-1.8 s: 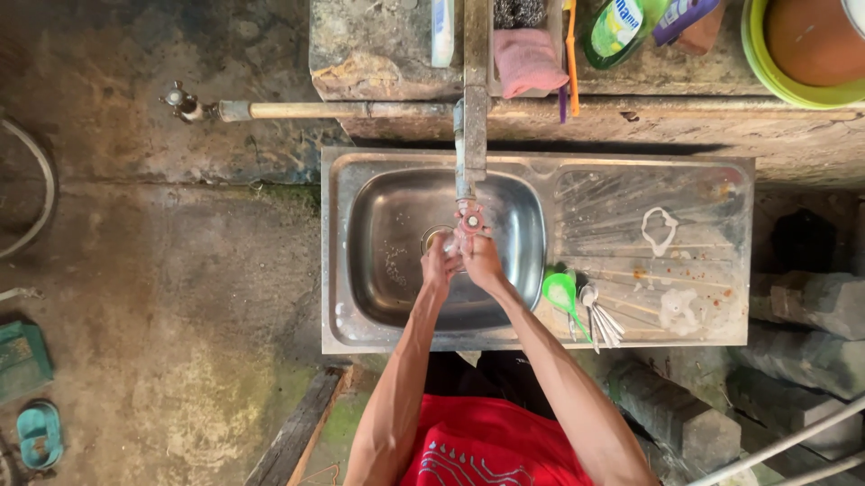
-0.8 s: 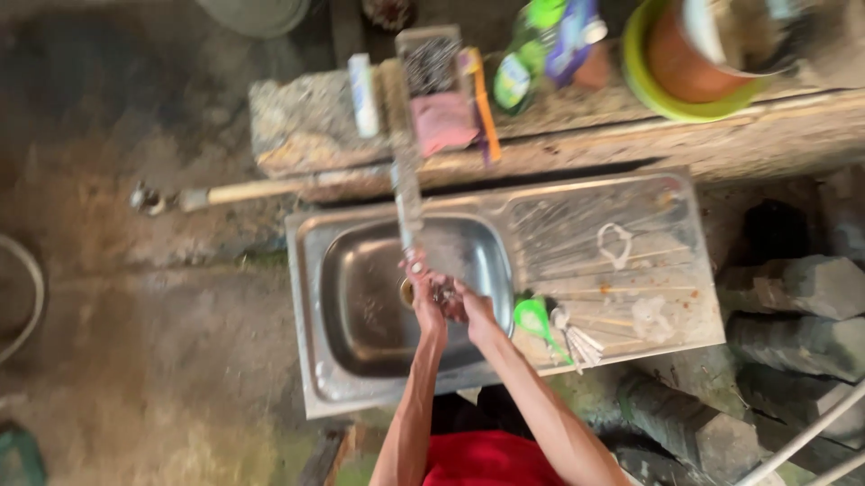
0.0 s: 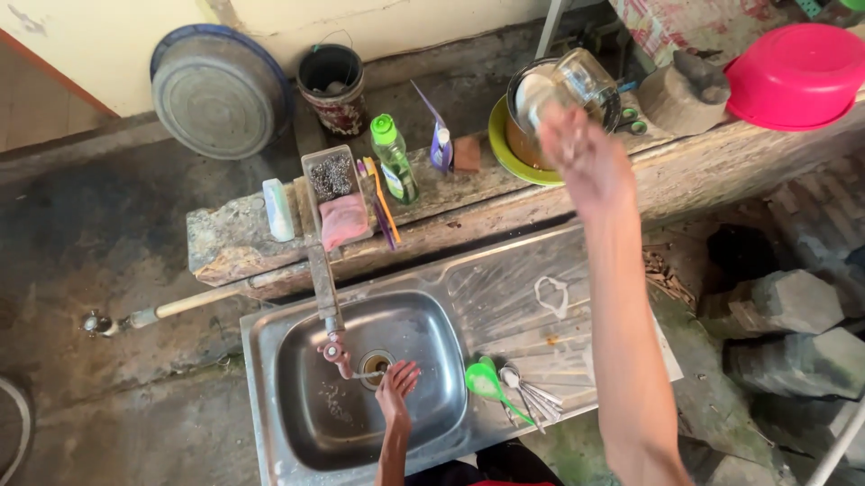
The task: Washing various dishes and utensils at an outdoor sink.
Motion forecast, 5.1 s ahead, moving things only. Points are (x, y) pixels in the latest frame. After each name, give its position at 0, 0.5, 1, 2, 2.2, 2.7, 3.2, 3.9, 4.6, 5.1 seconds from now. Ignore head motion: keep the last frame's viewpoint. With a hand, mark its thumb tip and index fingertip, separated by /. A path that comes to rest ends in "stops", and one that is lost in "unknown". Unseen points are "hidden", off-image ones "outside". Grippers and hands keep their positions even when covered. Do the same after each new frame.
green plastic ladle: (488, 386) (488, 386) (488, 386) (488, 386) (488, 386) (494, 372) (398, 358) (361, 339) (373, 343) (376, 353)
left hand: (387, 368)/(403, 361) (388, 377)/(401, 372) (389, 381)/(402, 376) (388, 375)/(400, 370) (369, 364)/(378, 352) (358, 338)/(374, 327) (380, 350)/(388, 342) (374, 339)/(387, 330) (379, 354)/(387, 341) (380, 357)/(394, 345)
right hand: (581, 115)/(567, 114) (581, 91)/(571, 81) (573, 99)/(567, 89) (585, 136)/(583, 127) (529, 270)/(527, 267) (514, 398)/(520, 391) (424, 374)/(424, 369) (403, 331)/(395, 337) (394, 343)/(388, 343) (401, 357)/(393, 350)

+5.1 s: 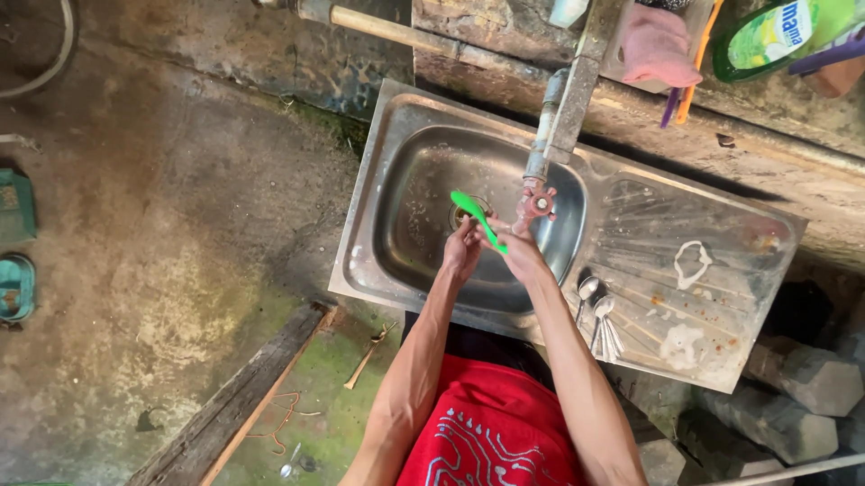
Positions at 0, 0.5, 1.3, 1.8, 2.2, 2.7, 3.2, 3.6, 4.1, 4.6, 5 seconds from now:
green plastic ladle: (476, 216) (482, 224) (474, 206) (479, 234) (502, 245) outside outside outside stops
metal spoon: (585, 294) (585, 294) (585, 294) (585, 294) (585, 294) (585, 294) (585, 294) (585, 294) (585, 294) (567, 296) (501, 258)
left hand: (466, 218)/(487, 215) (475, 227)/(475, 214) (469, 214)/(473, 204) (478, 229)/(478, 215) (469, 216)/(475, 214) (456, 237)/(458, 235) (453, 249)/(459, 238) (466, 250)/(472, 247) (545, 283)/(537, 270) (546, 261)/(545, 261) (464, 219)/(466, 213)
right hand: (493, 235)/(484, 220) (508, 258)/(499, 238) (485, 236)/(482, 231) (497, 266)/(492, 254) (510, 275)/(514, 251) outside outside outside (565, 323)/(585, 326) (557, 314)/(573, 311) (503, 269)/(494, 267)

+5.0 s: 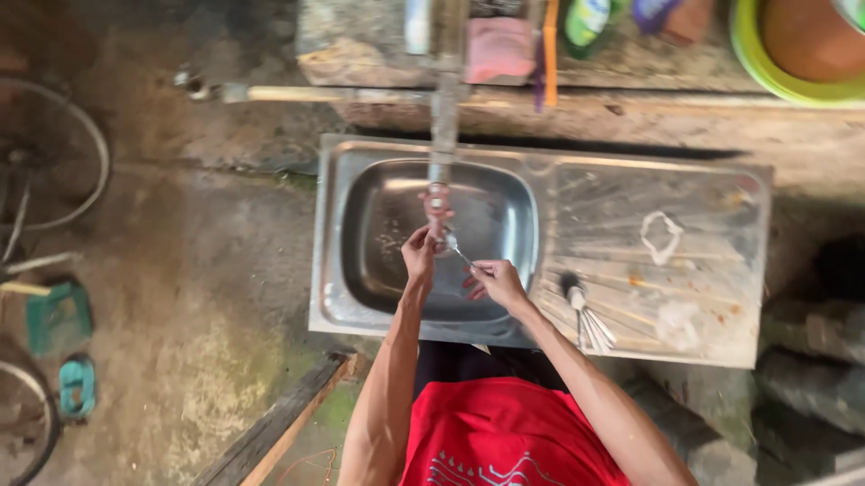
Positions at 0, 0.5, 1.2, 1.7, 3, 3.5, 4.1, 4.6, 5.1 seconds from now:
metal spoon: (462, 255) (418, 208) (443, 242) (446, 253) (527, 204) outside outside hidden hidden
bunch of metal spoons: (588, 319) (588, 319) (588, 319) (588, 319) (588, 319) (588, 319) (588, 319) (588, 319) (575, 304)
left hand: (434, 231)/(436, 226) (429, 220)/(433, 212) (440, 239)/(433, 223) (416, 223)/(434, 220) (459, 247)/(467, 246) (457, 254)/(460, 252) (461, 259)/(460, 256) (467, 264)/(468, 263) (466, 262)/(468, 262)
right hand: (473, 268)/(467, 268) (434, 222)/(436, 198) (462, 259)/(457, 252) (466, 269)/(459, 267) (531, 237)/(522, 240) outside outside (764, 149)/(754, 161) (562, 319)/(575, 316)

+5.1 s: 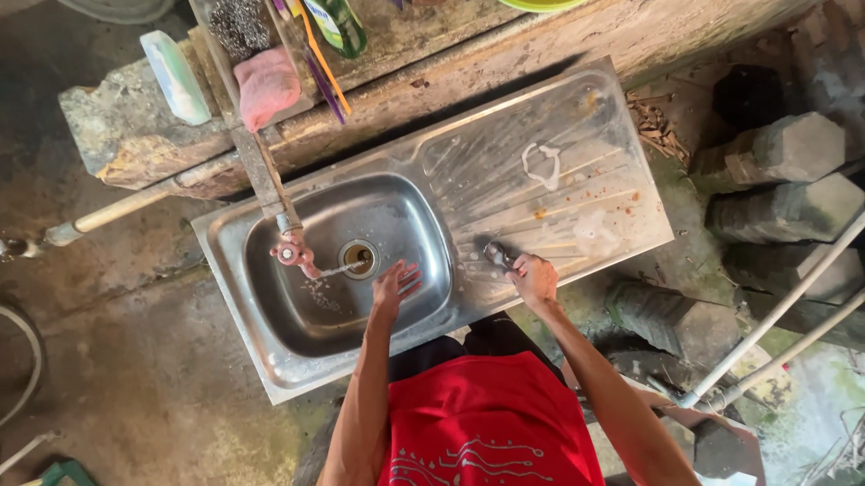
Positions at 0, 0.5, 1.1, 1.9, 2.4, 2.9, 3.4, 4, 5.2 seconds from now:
metal spoon: hidden (515, 243) (519, 238) (370, 243) (367, 240) (346, 238) (370, 253) (393, 253) (388, 248)
left hand: (400, 262)/(405, 261) (395, 265)/(401, 264) (381, 267)/(388, 263) (355, 241)/(356, 233) (374, 233)/(379, 229) (340, 231)/(351, 224) (369, 244)/(359, 232) (363, 244)/(373, 233) (388, 251)/(395, 247)
right hand: (506, 276)/(516, 268) (509, 263)/(519, 257) (514, 259)/(523, 256) (363, 232)/(355, 226) (378, 242)/(381, 246) (371, 242)/(365, 238) (384, 257)/(384, 256) (421, 269)/(423, 263) (418, 251)/(417, 250)

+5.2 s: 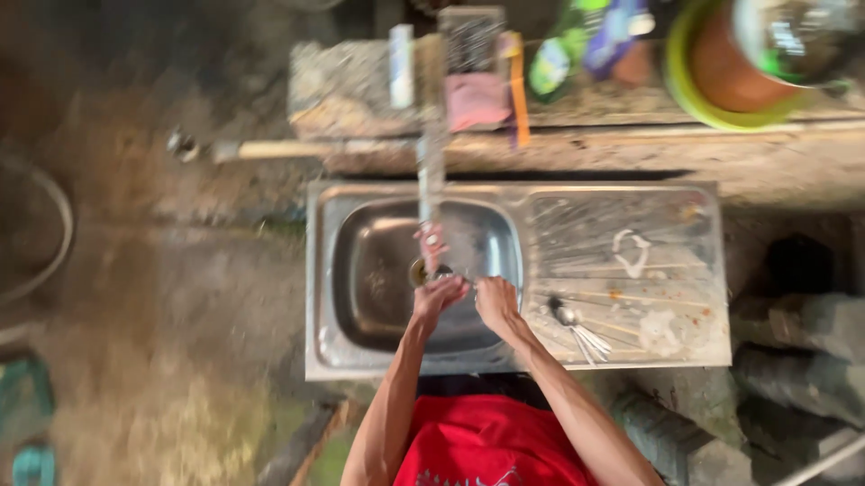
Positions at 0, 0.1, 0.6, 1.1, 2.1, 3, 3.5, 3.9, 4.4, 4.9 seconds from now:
metal spoon: (456, 277) (474, 265) outside (862, 51) hidden hidden hidden hidden hidden hidden
metal spoon: hidden hidden hidden hidden hidden (543, 301) (448, 268) (454, 245) (461, 243) (480, 276)
left hand: (456, 280)/(459, 278) (464, 282)/(468, 279) (466, 292)/(464, 282) (465, 294)/(462, 286) (515, 296)/(512, 291) (527, 294)/(525, 290) (426, 254)/(424, 252) (458, 250)/(460, 248) (464, 256)/(468, 250) (459, 261)/(460, 251)
right hand: (483, 290)/(481, 288) (505, 283)/(498, 277) (801, 128)/(806, 136) (812, 76)/(820, 85) (661, 223)/(659, 226) (559, 318)/(567, 314) (457, 276)/(450, 281) (469, 250)/(467, 249) (475, 257)/(475, 249) (497, 298)/(487, 298)

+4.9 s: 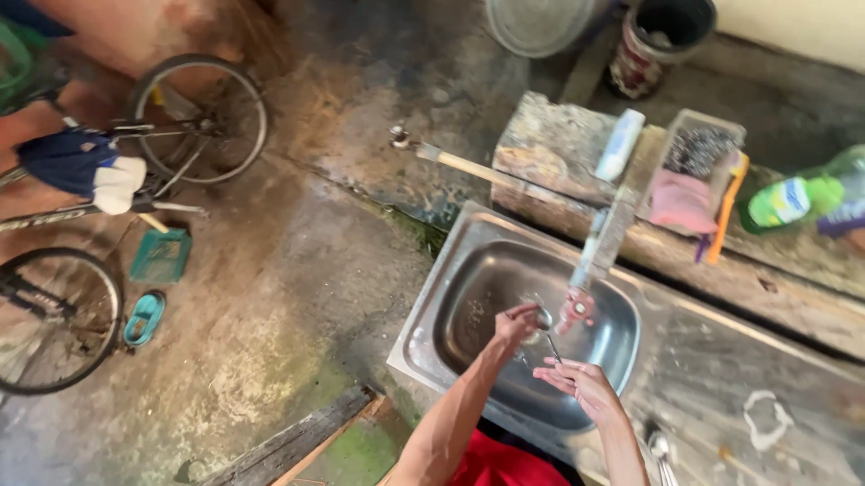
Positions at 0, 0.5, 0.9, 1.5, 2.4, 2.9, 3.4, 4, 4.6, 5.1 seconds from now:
metal spoon: (549, 336) (534, 333) (520, 281) (529, 343) outside hidden hidden hidden hidden hidden
metal spoon: hidden hidden hidden hidden hidden hidden (629, 404) (562, 341) (504, 301) (509, 274)
left hand: (533, 313)/(537, 304) (531, 313)/(535, 320) (522, 294)/(531, 293) (511, 310)/(522, 308) (593, 359)/(594, 351) (622, 382)/(618, 368) (624, 383)/(620, 372) (548, 316)/(552, 315) (502, 298)/(504, 300) (510, 280)/(518, 280)
right hand: (559, 364)/(548, 359) (542, 357)/(531, 357) (533, 302)/(528, 297) (548, 378)/(547, 374) outside outside outside (607, 359)/(602, 370) (525, 318)/(512, 321) (525, 293)/(531, 278)

